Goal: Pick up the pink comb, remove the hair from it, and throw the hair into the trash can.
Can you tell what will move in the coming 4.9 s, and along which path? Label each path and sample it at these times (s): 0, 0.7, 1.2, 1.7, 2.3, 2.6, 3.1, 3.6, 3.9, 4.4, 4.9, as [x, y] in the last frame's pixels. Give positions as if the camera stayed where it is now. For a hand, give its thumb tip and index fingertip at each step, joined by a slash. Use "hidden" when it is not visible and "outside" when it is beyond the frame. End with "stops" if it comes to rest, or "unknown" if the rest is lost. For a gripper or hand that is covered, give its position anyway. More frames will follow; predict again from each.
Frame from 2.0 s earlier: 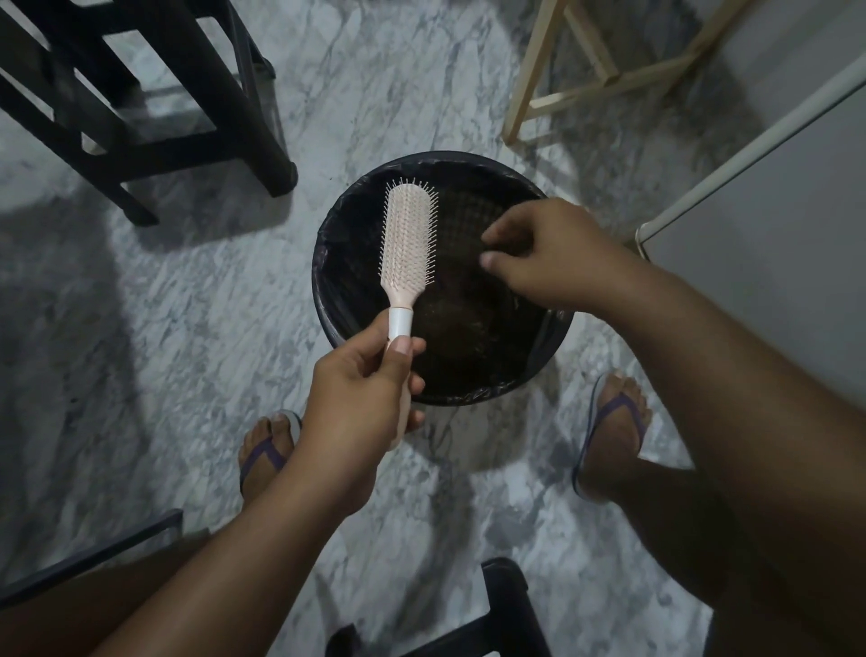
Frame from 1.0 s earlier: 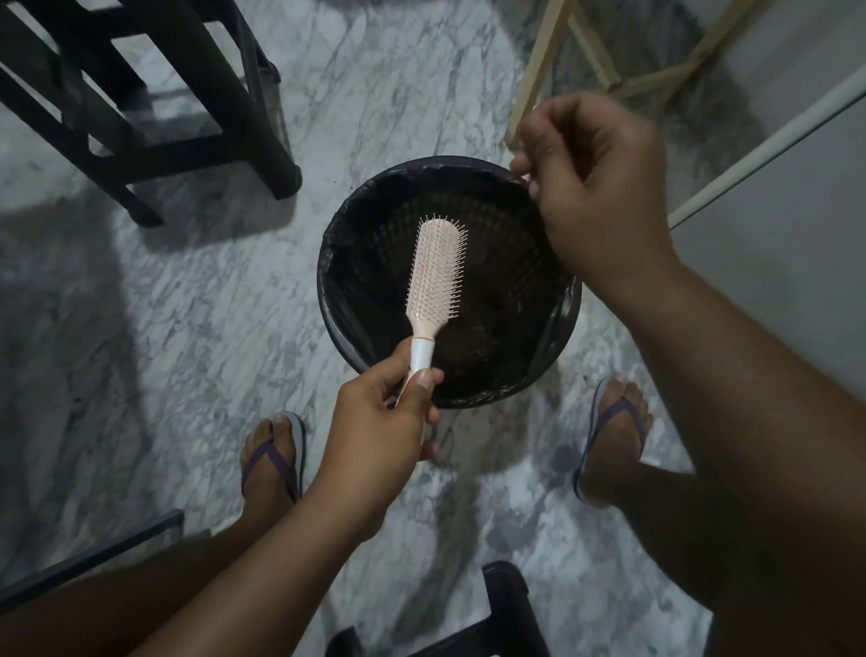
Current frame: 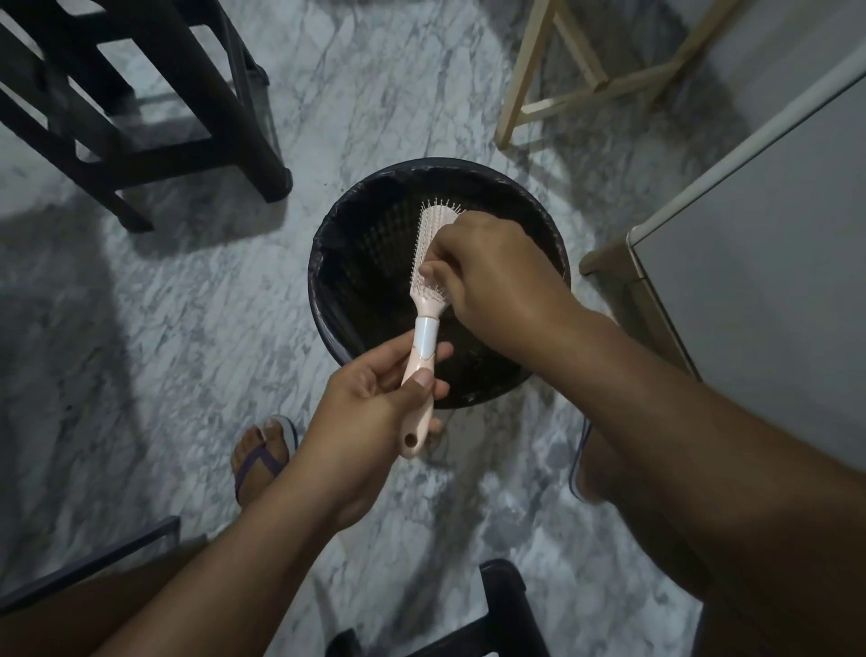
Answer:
pink hairbrush: [428, 318] [425, 310] [418, 308] [424, 305] [438, 325] [456, 331] [450, 339] [465, 353] [456, 351] [427, 326] [431, 329]
left hand: [427, 375]/[436, 334] [429, 373]/[433, 328] [425, 369]/[434, 327] [431, 371]/[443, 326] [443, 393]/[455, 351] [451, 401]/[462, 356] [451, 404]/[460, 359] [460, 419]/[472, 373] [456, 420]/[468, 377] [437, 395]/[444, 351] [438, 397]/[449, 353]
right hand: [422, 262]/[435, 270] [411, 289]/[443, 254] [520, 182]/[500, 181] [442, 208]/[473, 265] [425, 237]/[443, 197] [502, 169]/[485, 204] [414, 307]/[434, 221] [470, 208]/[466, 221] [495, 184]/[485, 197] [414, 230]/[437, 203] [507, 148]/[501, 167]

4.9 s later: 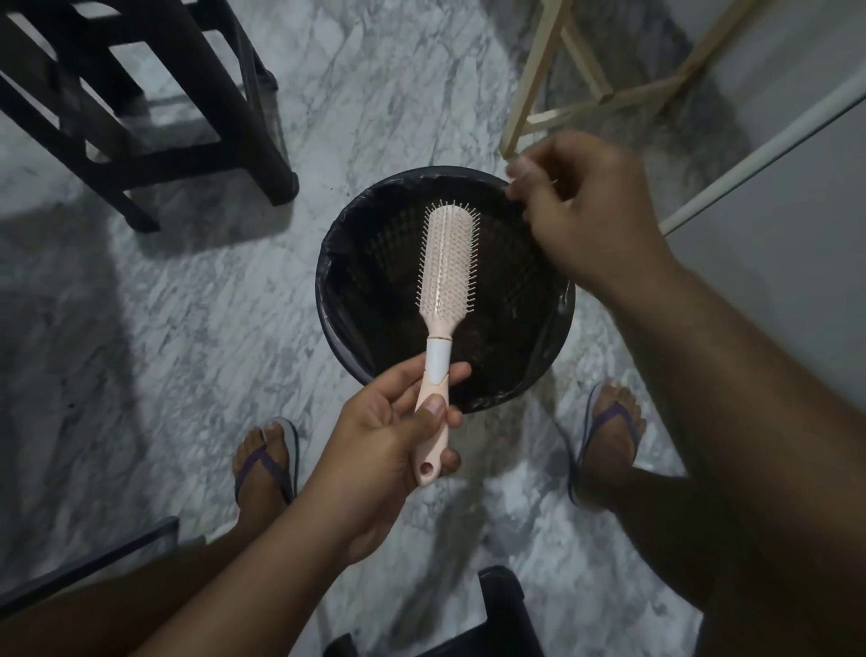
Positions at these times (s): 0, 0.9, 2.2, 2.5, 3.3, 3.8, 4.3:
pink hairbrush: [440, 336] [431, 337] [438, 341] [431, 330] [418, 329] [423, 343] [425, 340]
left hand: [446, 403]/[457, 360] [436, 396]/[449, 360] [449, 411]/[460, 363] [441, 399]/[454, 354] [426, 393]/[436, 349] [432, 397]/[441, 358] [429, 403]/[435, 354]
right hand: [519, 160]/[512, 178] [501, 187]/[484, 201] [465, 226]/[460, 242] [505, 188]/[486, 210] [505, 182]/[495, 195] [448, 222]/[468, 256] [415, 291]/[442, 283]

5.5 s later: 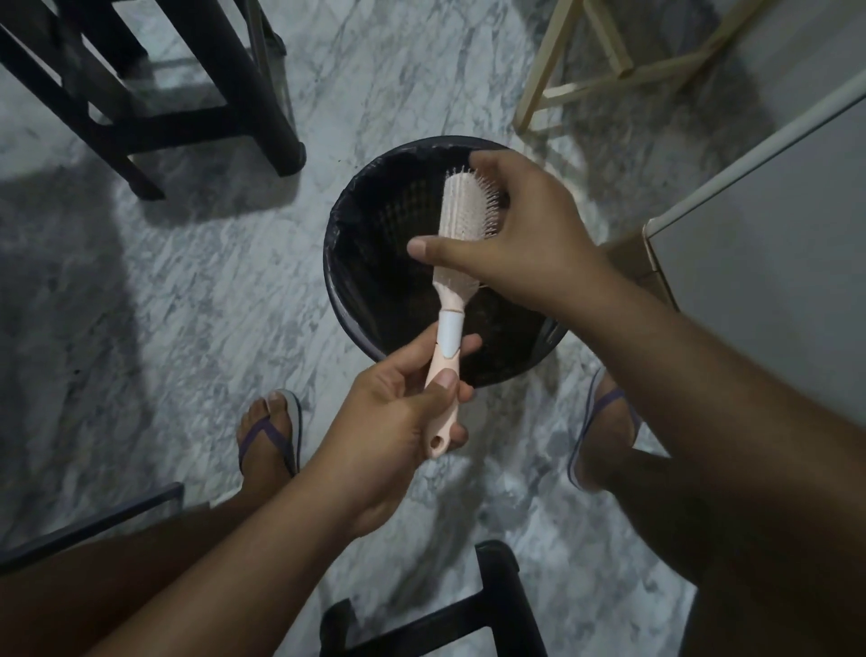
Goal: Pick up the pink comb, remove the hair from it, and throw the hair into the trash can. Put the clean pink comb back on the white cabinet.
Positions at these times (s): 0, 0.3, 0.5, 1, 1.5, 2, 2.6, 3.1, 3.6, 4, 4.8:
pink hairbrush: [452, 309] [461, 320] [451, 313] [465, 328] [429, 309] [433, 311] [449, 319] [452, 306] [454, 327] [454, 297] hidden
left hand: [455, 377]/[467, 322] [464, 397]/[479, 340] [456, 389]/[470, 333] [462, 401]/[480, 346] [438, 376]/[449, 324] [443, 375]/[453, 324] [455, 383]/[467, 333] [456, 368]/[472, 323] [460, 384]/[466, 348] [455, 347]/[461, 321] unknown
right hand: [413, 244]/[465, 169] [503, 138]/[493, 175] [504, 136]/[484, 152] [521, 161]/[506, 177] [433, 269]/[453, 278] [429, 281]/[436, 265] [429, 264]/[445, 238] [471, 188]/[497, 166] [456, 248]/[456, 218] [464, 232]/[475, 205] unknown

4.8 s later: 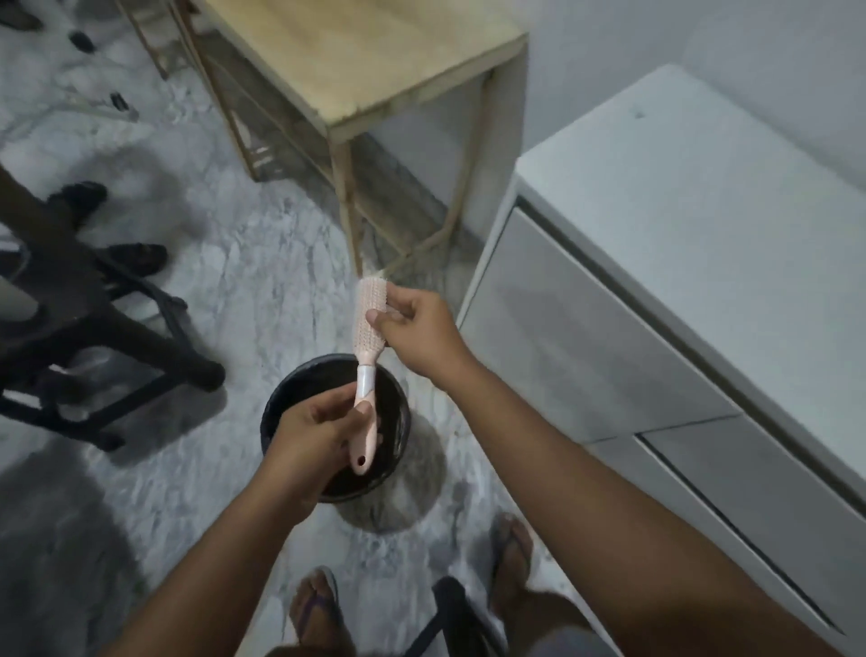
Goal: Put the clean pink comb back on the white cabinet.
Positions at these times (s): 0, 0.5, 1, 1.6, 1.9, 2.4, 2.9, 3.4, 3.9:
pink hairbrush: [367, 370] [602, 294] [865, 362] outside outside outside outside outside outside
left hand: [366, 407]/[370, 389] [614, 329]/[604, 318] outside outside outside outside outside outside outside
right hand: [372, 315]/[376, 294] [624, 230]/[618, 224] outside outside outside outside outside outside outside

